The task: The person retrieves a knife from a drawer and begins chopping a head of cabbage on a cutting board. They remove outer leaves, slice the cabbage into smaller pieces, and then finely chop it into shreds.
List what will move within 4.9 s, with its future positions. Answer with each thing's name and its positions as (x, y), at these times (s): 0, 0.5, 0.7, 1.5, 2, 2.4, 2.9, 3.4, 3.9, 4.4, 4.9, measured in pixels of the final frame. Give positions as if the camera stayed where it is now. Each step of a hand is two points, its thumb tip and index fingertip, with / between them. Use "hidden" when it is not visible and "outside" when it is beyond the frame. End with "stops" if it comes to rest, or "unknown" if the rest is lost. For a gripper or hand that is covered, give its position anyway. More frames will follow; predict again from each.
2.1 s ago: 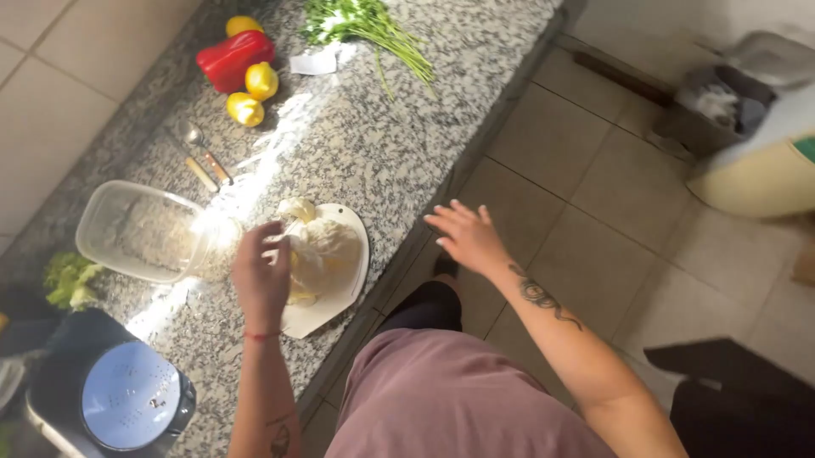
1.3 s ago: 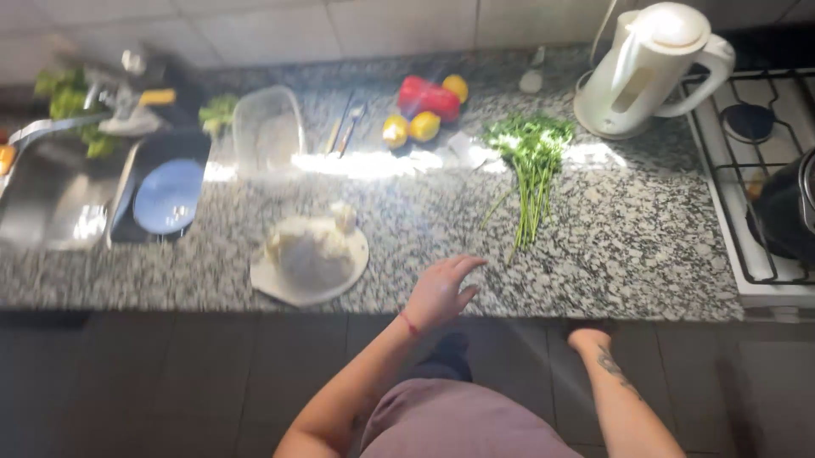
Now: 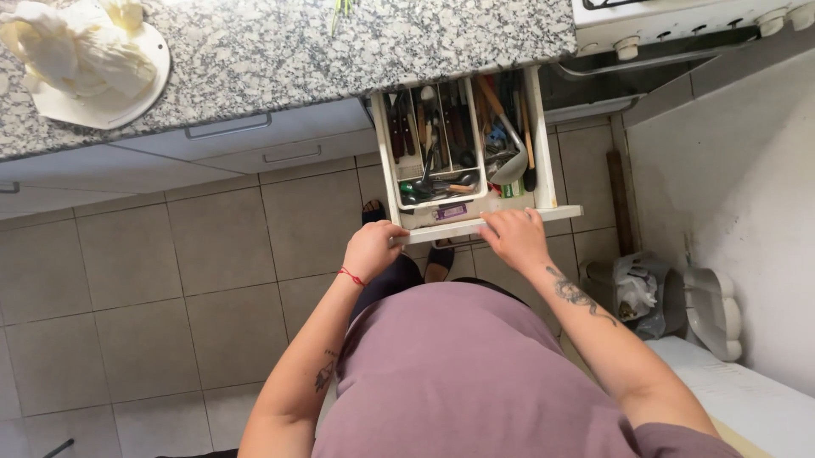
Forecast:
large black-handled chef's knife: (528, 155) (532, 138) (534, 132) (538, 114) (552, 54) (444, 42) (214, 13) outside outside stops
white cutlery drawer: (463, 159) (460, 155) (462, 157) (464, 156) (461, 124) (415, 106) hidden hidden hidden hidden hidden
white plastic cutting board: (102, 76) (102, 76) (102, 76) (102, 76) (102, 76) (102, 76) (102, 76) (102, 76) (109, 56) (33, 64) (24, 66)
left hand: (400, 249)/(405, 238) (398, 253)/(404, 236) (398, 253)/(404, 236) (416, 247)/(411, 238) (398, 170)/(391, 111) (374, 88)/(380, 70) (160, 134)/(121, 113) (111, 100)/(85, 79) outside outside outside
right hand: (482, 229)/(482, 216) (527, 194)/(525, 179) (527, 199)/(526, 180) (563, 160)/(554, 151) (549, 187)/(540, 126) (443, 135)/(448, 101) (233, 53)/(230, 27) outside (58, 30)/outside outside outside

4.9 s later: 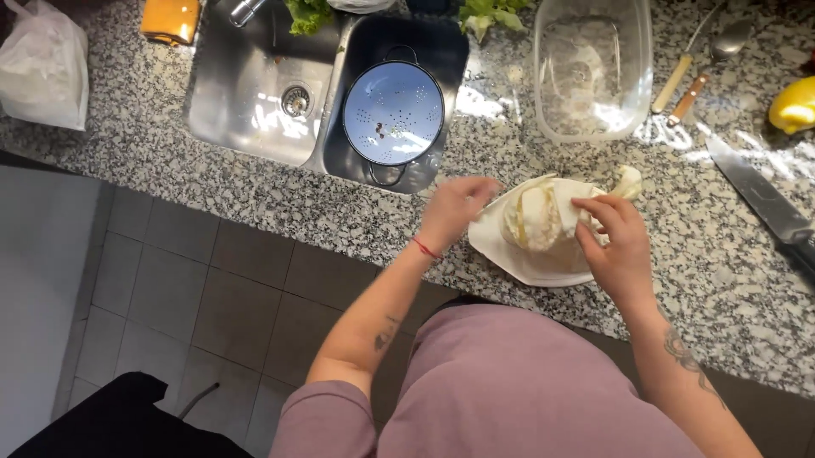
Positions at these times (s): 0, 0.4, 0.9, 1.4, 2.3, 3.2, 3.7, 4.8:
large black-handled chef's knife: (777, 216) (777, 216) (777, 216) (777, 216) (777, 216) (777, 216) (777, 216) (591, 268)
head of white cabbage: (540, 216) (540, 216) (540, 216) (540, 216) (549, 217) (509, 156) (502, 148) (502, 148)
cupped chunk of cabbage leaves: hidden hidden hidden hidden (605, 243) (604, 224) (596, 219) (569, 255)
curved outer cabbage leaf: (579, 206) (572, 196) (570, 190) (574, 199) (657, 197) (683, 216) stops
left hand: (495, 187)/(501, 182) (384, 128)/(385, 115) (411, 136)/(408, 146) (427, 161)/(423, 155) (568, 194)/(577, 165) (515, 173)/(540, 141) (567, 214)/(581, 164) (554, 265)/(572, 227)
right hand: (580, 224)/(574, 202) (573, 215)/(571, 192) (574, 207)/(570, 185) (581, 205)/(576, 195) (715, 195)/(706, 189) (579, 254)/(618, 203) (617, 239)/(605, 215) (632, 318)/(635, 300)

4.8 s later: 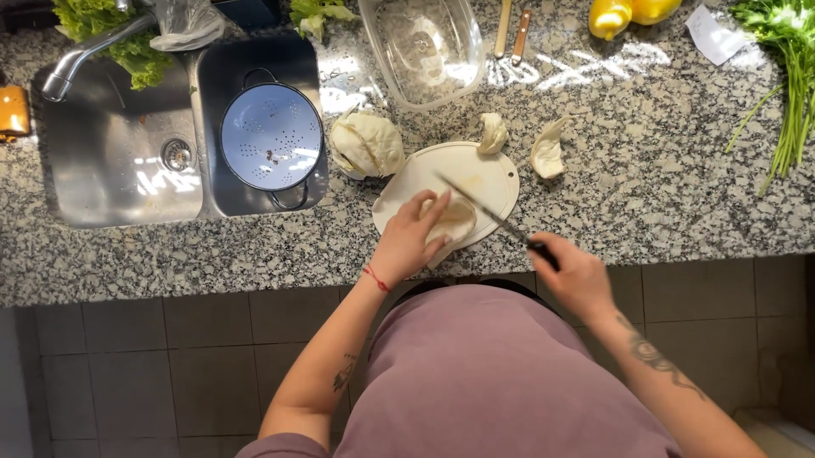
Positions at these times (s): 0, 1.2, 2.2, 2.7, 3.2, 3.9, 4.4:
large black-handled chef's knife: (500, 223) (503, 215) (529, 209) (499, 214) (506, 200) (485, 216) (472, 214)
cupped chunk of cabbage leaves: (450, 223) (458, 197) (456, 200) (455, 201) (431, 193) (438, 207) (437, 198)
left hand: (447, 236)/(450, 195) (452, 219)/(463, 204) (442, 215)/(453, 204) (442, 211)/(441, 212) (424, 204)/(441, 189) (457, 238)/(452, 205) (455, 243)/(452, 202)
right hand: (531, 258)/(529, 240) (524, 237)/(534, 241) (544, 230)/(549, 227) (524, 219)/(523, 215) (505, 206)/(518, 210) (497, 241)/(502, 237) (480, 237)/(486, 237)

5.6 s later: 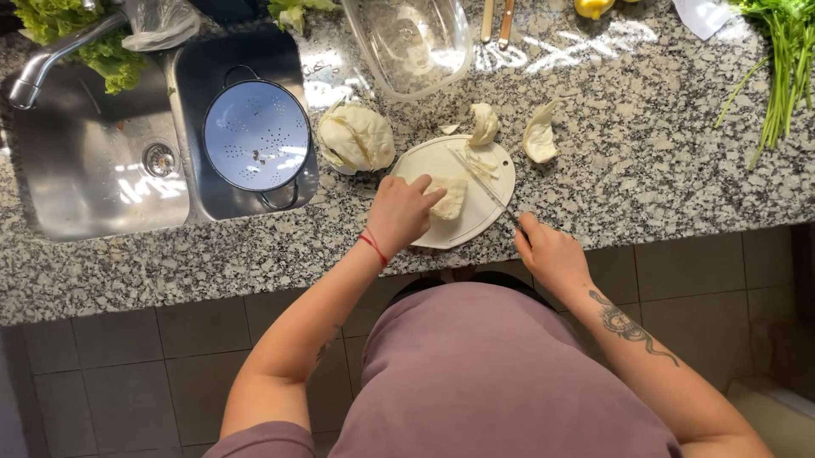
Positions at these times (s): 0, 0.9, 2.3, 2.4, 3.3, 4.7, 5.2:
large black-handled chef's knife: (502, 206) (468, 186) (508, 190) (508, 190) (506, 203) (512, 196) (549, 159)
cupped chunk of cabbage leaves: (443, 198) (439, 196) (433, 203) (432, 202) (469, 193) (444, 206) (444, 206)
small curled cabbage piece: (483, 125) (483, 125) (483, 125) (483, 125) (483, 125) (491, 110) (475, 115)
thin cabbage shreds: (481, 165) (481, 165) (499, 158) (501, 157) (503, 157) (503, 157) (523, 135)
left hand: (421, 209)/(441, 194) (426, 202)/(434, 189) (408, 243)/(439, 204) (412, 239)/(438, 200) (473, 217)/(477, 197) (501, 118)/(490, 88) (472, 133)/(473, 102)
right hand: (516, 235)/(525, 232) (483, 210)/(489, 207) (528, 215)/(534, 220) (527, 211)/(533, 218) (536, 228)/(538, 230) (522, 212)/(529, 218) (559, 176)/(567, 181)

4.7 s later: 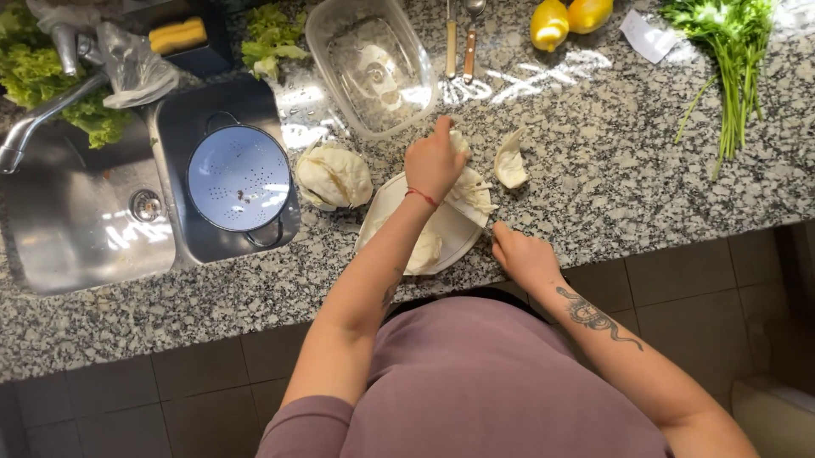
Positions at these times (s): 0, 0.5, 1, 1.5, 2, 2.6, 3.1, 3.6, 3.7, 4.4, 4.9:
large black-handled chef's knife: (484, 225) (515, 188) (500, 187) (505, 195) (499, 212) (461, 236) (459, 231) (454, 226) (465, 230) (550, 214) (582, 202)
head of white cabbage: (334, 177) (334, 177) (332, 176) (353, 156) stops
cupped chunk of cabbage leaves: (423, 251) (423, 251) (423, 251) (415, 243) (411, 224) (418, 218) (418, 212) (418, 215) (421, 218) (414, 234) (414, 234)
small curled cabbage piece: (457, 145) (440, 155) (435, 171) stops
thin cabbage shreds: (472, 196) (487, 169) (482, 163) stops
left hand: (466, 153)/(453, 127) (439, 170)/(436, 142) (334, 179)/(275, 164) (419, 225)/(440, 226) (413, 226)/(397, 201) (419, 217)/(397, 215) (421, 216)/(401, 213) (421, 215)/(401, 213) (422, 219)/(401, 215) (467, 205)/(473, 167) (464, 166)/(492, 123)
right hand: (494, 240)/(502, 245) (526, 205)/(534, 208) (522, 216)/(533, 209) (507, 220)/(518, 210) (504, 232)/(511, 228) (481, 263)/(488, 264) (479, 257)/(487, 262) (469, 245)/(475, 252) (485, 252)/(492, 256) (565, 234)/(581, 218) (598, 243)/(611, 221)

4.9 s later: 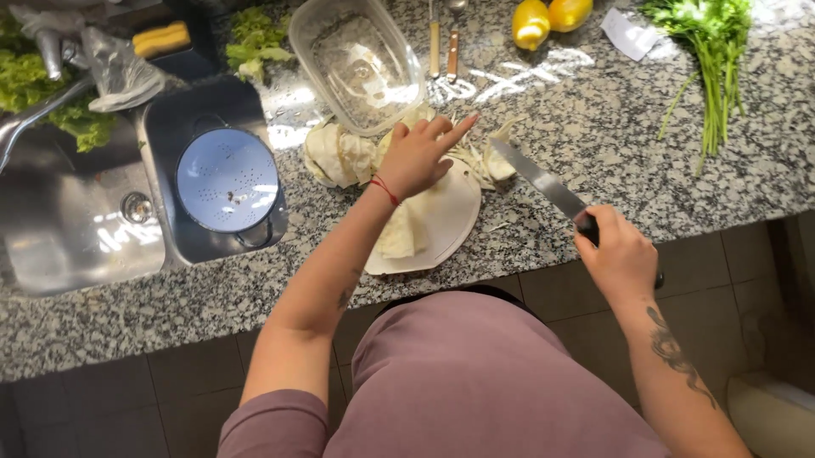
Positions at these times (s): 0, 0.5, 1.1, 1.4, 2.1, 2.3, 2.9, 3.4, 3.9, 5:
large black-handled chef's knife: (563, 197) (469, 215) (492, 204) (455, 228) (439, 223) (432, 220) (452, 220) (467, 220) (466, 222) (452, 229)
cupped chunk of cabbage leaves: (401, 232) (389, 231) (416, 210) (405, 216) (405, 213) (403, 212) (403, 221) (409, 232) (409, 230) (416, 222)
left hand: (446, 163)/(472, 119) (381, 218)/(385, 192) (404, 227)/(408, 226) (410, 235)/(402, 215) (418, 229)/(398, 212) (418, 229)/(397, 212) (407, 232)/(387, 206) (422, 237)/(396, 212) (419, 248)/(421, 234) (430, 244)/(426, 223)
right hand: (579, 237)/(591, 216) (489, 233)/(495, 228) (510, 235)/(514, 230) (476, 256)/(482, 249) (455, 241)/(467, 249) (449, 242)/(457, 248) (470, 237)/(476, 241) (487, 242)/(492, 245) (484, 248)/(492, 250) (472, 249)/(481, 256)

